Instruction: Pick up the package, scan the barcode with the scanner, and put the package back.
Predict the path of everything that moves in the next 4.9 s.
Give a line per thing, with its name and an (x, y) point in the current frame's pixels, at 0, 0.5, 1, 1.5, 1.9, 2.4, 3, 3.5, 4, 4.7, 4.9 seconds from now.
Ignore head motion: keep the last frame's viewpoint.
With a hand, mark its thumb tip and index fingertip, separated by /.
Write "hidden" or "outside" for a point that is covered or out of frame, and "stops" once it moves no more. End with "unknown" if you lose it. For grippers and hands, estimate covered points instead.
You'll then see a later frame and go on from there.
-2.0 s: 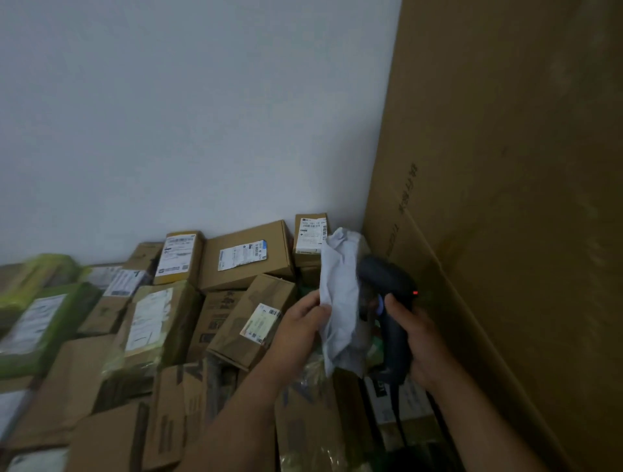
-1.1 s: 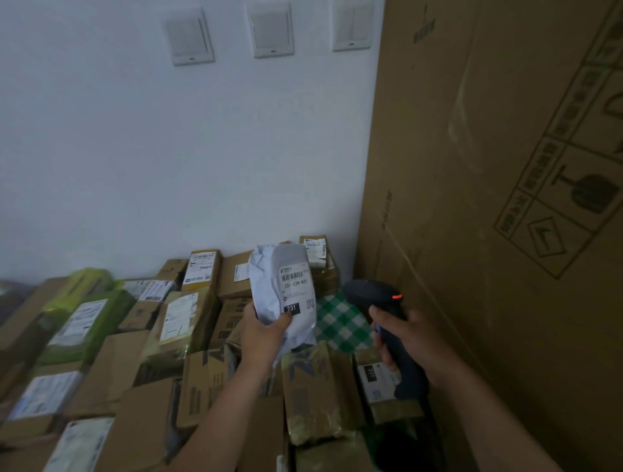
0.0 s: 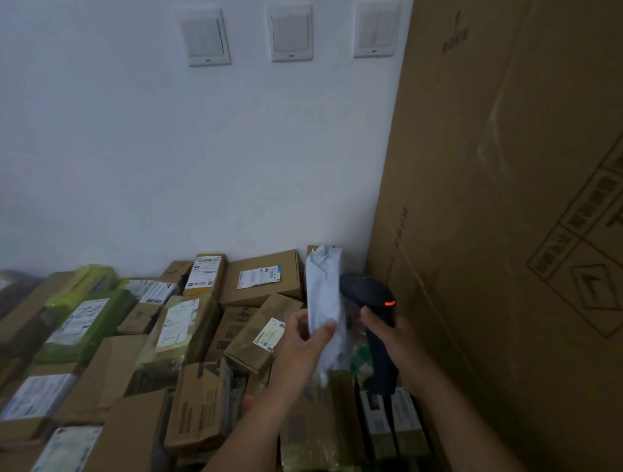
black barcode scanner: (376, 316) (381, 313) (390, 327) (369, 325) (374, 324) (384, 323) (381, 326) (411, 338) (387, 320) (376, 291) (375, 290)
white plastic mailer bag: (327, 307) (337, 299) (336, 321) (318, 314) stops
flat brown box with small white label: (263, 333) (263, 333) (263, 333) (266, 325) (287, 318) (333, 330) stops
brown box wrapped in yellowish tape: (319, 426) (319, 426) (319, 426) (319, 426) (319, 426) (319, 426) (320, 429) (353, 404) stops
left hand: (334, 322)/(320, 315) (342, 312)/(316, 298) (347, 339)/(318, 322) (298, 317)/(280, 293) (303, 332)/(274, 302) (341, 331)/(316, 315) (334, 366)/(303, 345) (382, 373)/(339, 347) (355, 352)/(335, 337) (341, 275)/(304, 256) (340, 277)/(305, 261)
right hand: (360, 308)/(354, 307) (366, 302)/(361, 313) (375, 320)/(375, 335) (356, 321)/(359, 336) (359, 320)/(361, 336) (370, 318)/(372, 334) (366, 321)/(367, 337) (391, 335)/(396, 353) (371, 318)/(376, 334) (361, 291)/(364, 304) (361, 292)/(364, 303)

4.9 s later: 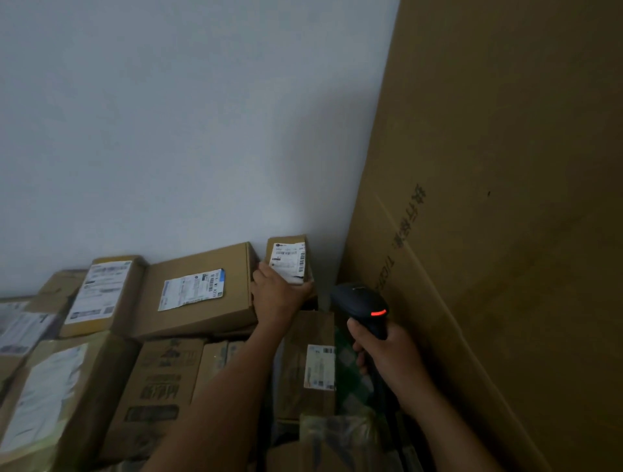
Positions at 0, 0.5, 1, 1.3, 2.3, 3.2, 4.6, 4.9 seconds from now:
black barcode scanner: (368, 317) (351, 347) (344, 386) (340, 392) (371, 336) (370, 317) (412, 467) (404, 444)
small brown box with large white label: (288, 261) (264, 274) (233, 298) (232, 303) (310, 377) stops
small brown box with label folded over its edge: (295, 300) (295, 300) (295, 300) (295, 300) (295, 300) (295, 263) (232, 363) (239, 350)
left hand: (312, 283)/(260, 260) (253, 333)/(223, 258) (212, 360)/(191, 272) (214, 361)/(189, 273) (280, 352)/(289, 311) (323, 286)/(275, 260) (188, 386)/(178, 316) (199, 363)/(184, 312)
right hand: (347, 322)/(352, 340) (329, 357)/(343, 376) (316, 406)/(335, 419) (315, 415)/(328, 419) (348, 343)/(359, 368) (349, 324)/(356, 339) outside outside

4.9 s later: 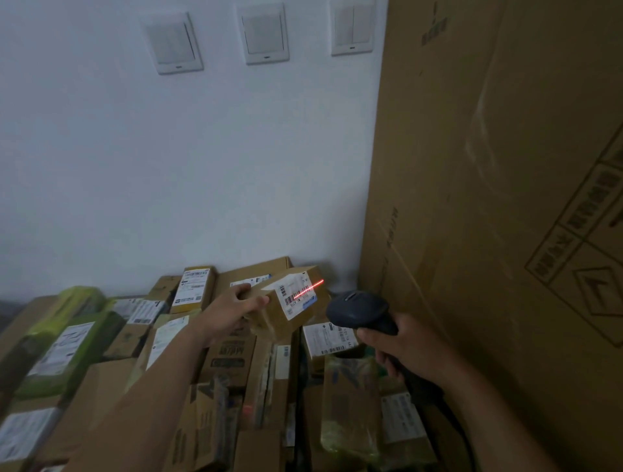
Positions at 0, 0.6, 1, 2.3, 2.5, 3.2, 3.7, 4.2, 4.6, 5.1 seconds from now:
black barcode scanner: (372, 320) (384, 290) (378, 298) (377, 303) (380, 304) (375, 299) (367, 310) (337, 461) outside outside
small brown box with large white label: (330, 340) (330, 340) (330, 340) (345, 334) (340, 329) (323, 270) (319, 280) stops
small brown box with label folded over its edge: (288, 303) (316, 267) (326, 266) (315, 293) stops
long brown box marked 2-2: (259, 452) (259, 452) (259, 452) (259, 452) (259, 452) (259, 452) (259, 452) (259, 452) outside outside
left hand: (269, 301)/(254, 286) (323, 282)/(290, 267) (338, 284)/(302, 265) (334, 349)/(341, 318) (330, 348)/(333, 308) (339, 282)/(311, 266) (297, 314)/(287, 298) outside/(247, 461) outside outside
right hand: (356, 331)/(366, 342) (369, 296)/(375, 314) (363, 302)/(369, 319) (362, 307)/(368, 322) (366, 307)/(371, 323) (360, 304)/(366, 316) (350, 316)/(361, 334) outside outside outside

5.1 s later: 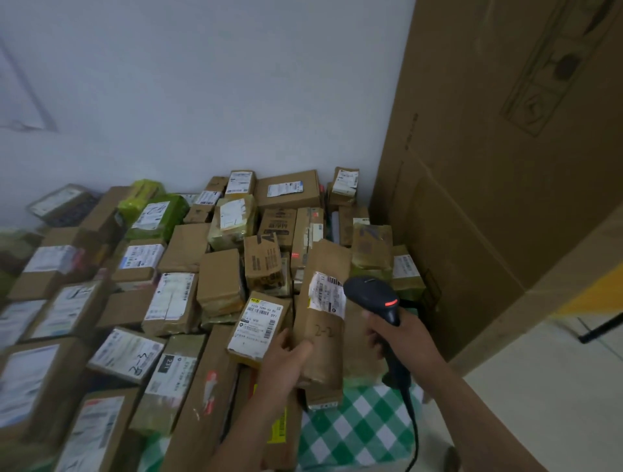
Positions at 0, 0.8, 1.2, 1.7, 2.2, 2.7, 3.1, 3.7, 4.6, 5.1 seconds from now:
black barcode scanner: (383, 308) (379, 317) (373, 336) (380, 337) (462, 318) (445, 325) (402, 336) (395, 341) (398, 353) (422, 338)
long brown box marked 2-2: (323, 313) (265, 293) (281, 324) (290, 326) (372, 337) (390, 320) (392, 335) stops
narrow brown box with barcode label: (323, 398) (323, 398) (323, 398) (323, 398) (323, 398) (323, 398) (323, 398) (314, 339) (317, 340) (321, 352)
left hand: (309, 342)/(290, 326) (284, 354)/(263, 331) (280, 378)/(263, 341) (288, 371)/(271, 341) (391, 367)/(349, 333) (407, 349)/(369, 321) (349, 373)/(300, 362) (328, 386)/(286, 373) (296, 396)/(265, 353) (329, 392)/(299, 386)
right hand: (363, 316)/(367, 326) (364, 333)/(377, 339) (364, 361)/(368, 350) (372, 361)/(371, 347) (443, 326)/(457, 353) (428, 336)/(446, 355) (389, 349)/(401, 351) (384, 359)/(394, 358) (391, 377)/(403, 379) (409, 355)/(428, 370)

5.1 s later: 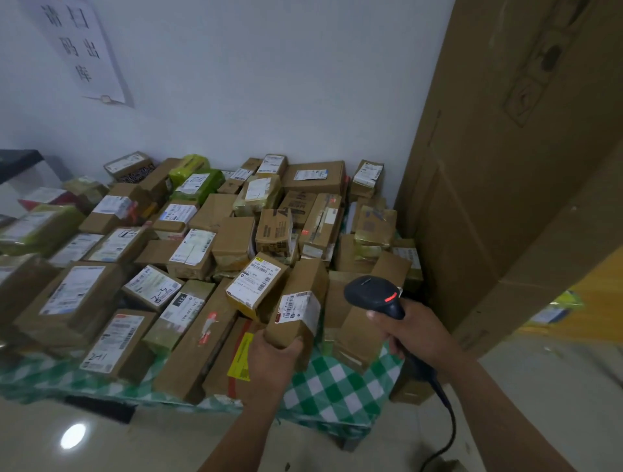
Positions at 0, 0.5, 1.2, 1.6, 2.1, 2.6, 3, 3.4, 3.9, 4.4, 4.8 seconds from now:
black barcode scanner: (383, 302) (408, 313) (401, 298) (367, 295) (342, 271) (353, 194) (359, 200) (372, 194) (374, 188) (374, 188) (397, 190)
long brown box marked 2-2: (369, 316) (369, 316) (355, 296) (304, 297) (311, 298) stops
narrow brown box with barcode label: (299, 305) (308, 306) (312, 306) hidden hidden hidden hidden hidden hidden hidden hidden
flat brown box with red-marked tape: (322, 223) (322, 223) (322, 223) (322, 223) (322, 223) (322, 223) (322, 213) (332, 196) (324, 180) (325, 181) (341, 177)
left hand: (301, 341)/(277, 332) (316, 341)/(294, 328) (355, 348)/(317, 318) (320, 338)/(280, 328) (301, 297)/(283, 288) (314, 227)/(306, 216) (334, 233)/(302, 222) (329, 223)/(307, 196) (300, 209)/(291, 170) (302, 209)/(293, 170) (329, 208)/(308, 179)
right hand: (367, 314)/(383, 331) (393, 325)/(405, 338) (385, 306)/(395, 323) (353, 306)/(366, 321) (329, 281)/(344, 299) (341, 201)/(346, 208) (347, 208)/(354, 206) (359, 203)/(367, 207) (365, 197)/(369, 198) (365, 197)/(370, 203) (385, 197)/(390, 205)

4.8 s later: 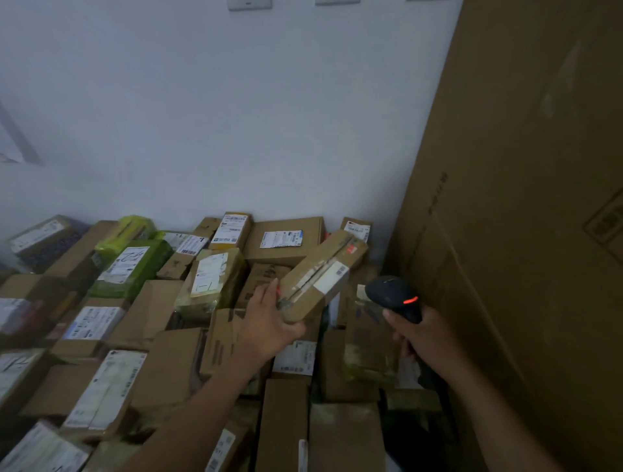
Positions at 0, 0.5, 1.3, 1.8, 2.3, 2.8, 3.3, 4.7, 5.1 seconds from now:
black barcode scanner: (401, 303) (417, 305) (371, 300) (373, 298) (373, 295) (352, 305) (332, 325) (386, 306) (392, 311)
flat brown box with red-marked tape: (319, 275) (380, 313) (383, 324) stops
long brown box with Chinese print and white label: (299, 346) (299, 346) (306, 314) (309, 314) (306, 276) (285, 284) (263, 287) (292, 325) (307, 318)
left hand: (305, 324)/(274, 274) (380, 354)/(342, 305) (319, 351)/(289, 320) (321, 357)/(277, 326) (308, 329)/(263, 288) (300, 339)/(274, 278) (223, 319)/(221, 285) (273, 326)/(272, 318) (290, 338)/(287, 333)
right hand: (384, 314)/(393, 326) (396, 311)/(404, 332) (356, 310)/(368, 318) (359, 307)/(372, 320) (356, 307)/(365, 317) (335, 305)/(325, 300) (319, 345)/(332, 360) (368, 316)/(380, 340) (375, 322)/(385, 339)

